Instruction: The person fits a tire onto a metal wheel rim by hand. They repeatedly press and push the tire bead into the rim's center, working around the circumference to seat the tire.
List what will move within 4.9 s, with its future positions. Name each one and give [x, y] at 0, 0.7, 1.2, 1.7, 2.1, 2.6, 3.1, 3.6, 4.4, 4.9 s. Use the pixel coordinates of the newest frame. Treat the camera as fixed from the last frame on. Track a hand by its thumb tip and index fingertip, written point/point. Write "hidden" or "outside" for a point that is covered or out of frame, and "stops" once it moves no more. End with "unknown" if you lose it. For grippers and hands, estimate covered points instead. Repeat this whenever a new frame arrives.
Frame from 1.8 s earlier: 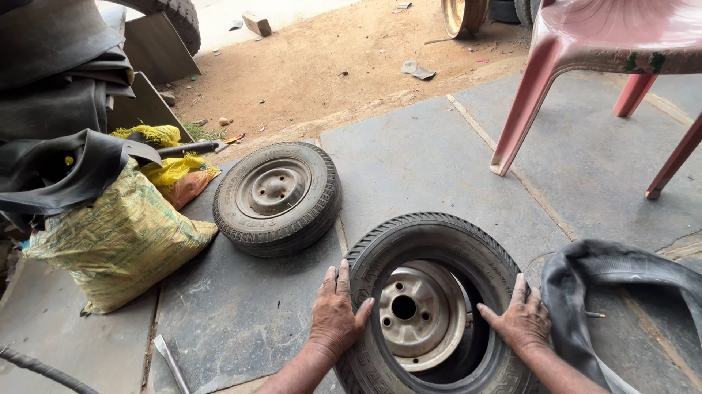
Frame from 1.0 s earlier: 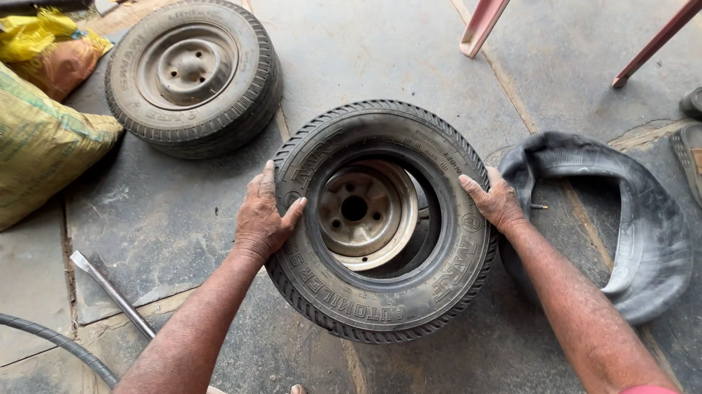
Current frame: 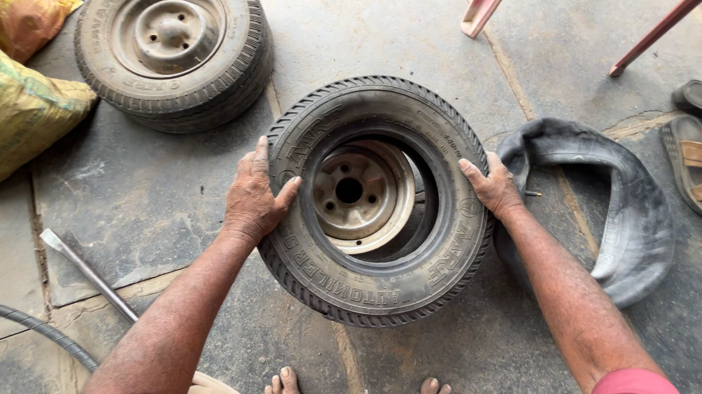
black MRF rubber tire: [375, 200] [358, 193] [361, 193] [361, 192] [364, 191] [371, 192] stops

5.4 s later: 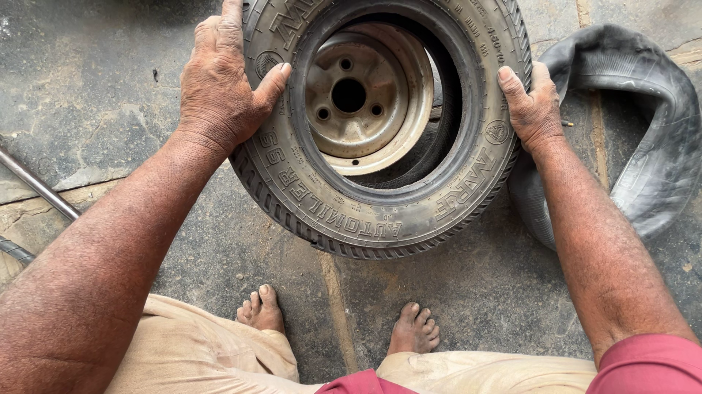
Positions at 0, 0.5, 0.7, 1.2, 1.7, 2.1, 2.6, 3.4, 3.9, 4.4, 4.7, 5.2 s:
black MRF rubber tire: [381, 104] [381, 102] [382, 100] [383, 101] [380, 109] [364, 109] [367, 106] [371, 104] [372, 103] [379, 106] stops
left hand: [282, 74]/outside [291, 76]/outside [295, 77]/outside [295, 77]/outside [275, 72]/[233, 26] [271, 72]/[237, 43] [269, 70]/[241, 58] [265, 64]/[233, 43] [245, 47]/[204, 21] [219, 28]/[222, 50] [223, 39]/[222, 66] [215, 74]/[213, 81]
right hand: [499, 72]/[515, 66] [496, 76]/[513, 71] [496, 77]/[513, 73] [497, 76]/[514, 71] [428, 100]/[426, 81] [320, 278]/[289, 256] [319, 288]/[285, 255] [334, 252]/[318, 164] [332, 255]/[321, 166] [332, 256]/[320, 164] [342, 262]/[318, 161] [352, 253]/[318, 159]

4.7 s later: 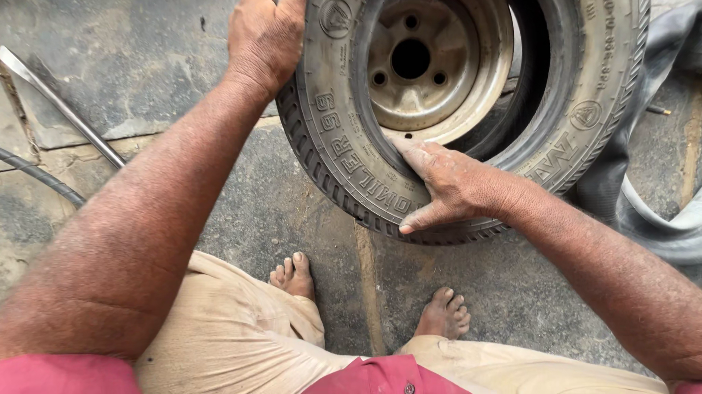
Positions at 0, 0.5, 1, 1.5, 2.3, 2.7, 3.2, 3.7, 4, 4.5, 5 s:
black MRF rubber tire: [462, 72] [459, 73] [460, 73] [461, 73] [460, 70] [452, 70] [448, 69] [444, 73] [444, 67] [433, 78] [443, 66]
left hand: outside/[290, 17] [280, 27]/[276, 34] [282, 31]/[277, 39] [281, 32]/[275, 41] [282, 24]/[277, 34] [275, 17]/[269, 32] [269, 14]/[263, 28] [268, 23]/[263, 33] [272, 28]/[266, 23] outside/[289, 12] outside
right hand: [403, 236]/[386, 128] [413, 229]/[385, 127] [413, 229]/[389, 126] [411, 232]/[387, 125] [376, 214]/[394, 120] [392, 230]/[386, 121] [466, 237]/[414, 139] [514, 224]/[463, 126] [556, 186]/[521, 94] [575, 87]/[664, 1] [572, 74]/outside

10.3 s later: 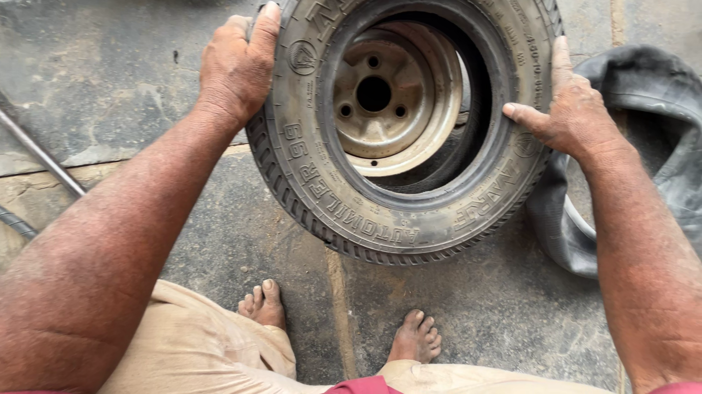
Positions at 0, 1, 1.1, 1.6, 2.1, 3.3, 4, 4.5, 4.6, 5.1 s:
left hand: [272, 12]/[264, 38] [263, 8]/[254, 35] [264, 8]/[254, 35] [261, 8]/[251, 35] [262, 16]/[229, 4] [266, 18]/[254, 31] [266, 18]/[253, 28] [265, 21]/[251, 30] [265, 21]/[253, 35] [282, 5]/[276, 52]
right hand: [507, 113]/[568, 37] [530, 85]/[572, 34] [529, 86]/[571, 36] [528, 85]/[569, 38] [381, 99]/[391, 71] [336, 16]/[292, 24] [304, 86]/[283, 103] [329, 192]/[301, 165] [328, 191]/[306, 167] [326, 176]/[314, 141]

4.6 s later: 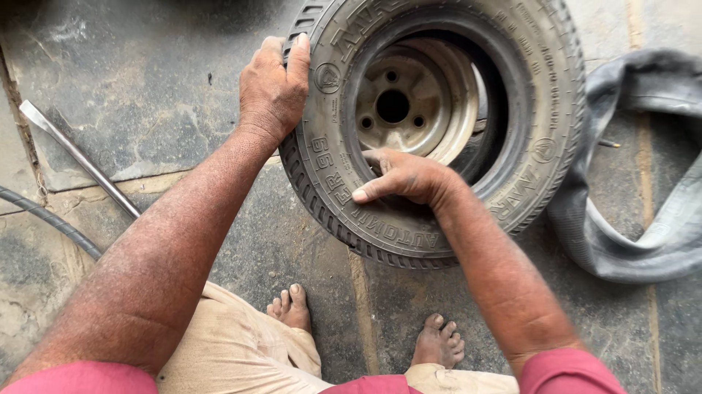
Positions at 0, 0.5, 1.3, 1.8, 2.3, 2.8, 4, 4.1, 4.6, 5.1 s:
black MRF rubber tire: [431, 119] [433, 117] [450, 153] [456, 147] [457, 150] [456, 151] [461, 157] stops
left hand: [301, 44]/[290, 55] [318, 31]/[311, 70] [370, 79]/[348, 54] [348, 70]/[344, 69] [347, 72]/[343, 69] [347, 71]/[341, 71] [396, 135]/[407, 72] [395, 134]/[407, 72] stops
right hand: [359, 199]/[337, 176] [357, 185]/[345, 152] [451, 58]/[443, 52] [509, 69]/[479, 46] [431, 85]/[394, 78] [367, 151]/[343, 143] [509, 72]/[482, 53] [507, 71]/[480, 52] [542, 92]/[517, 67] [529, 86]/[500, 60]

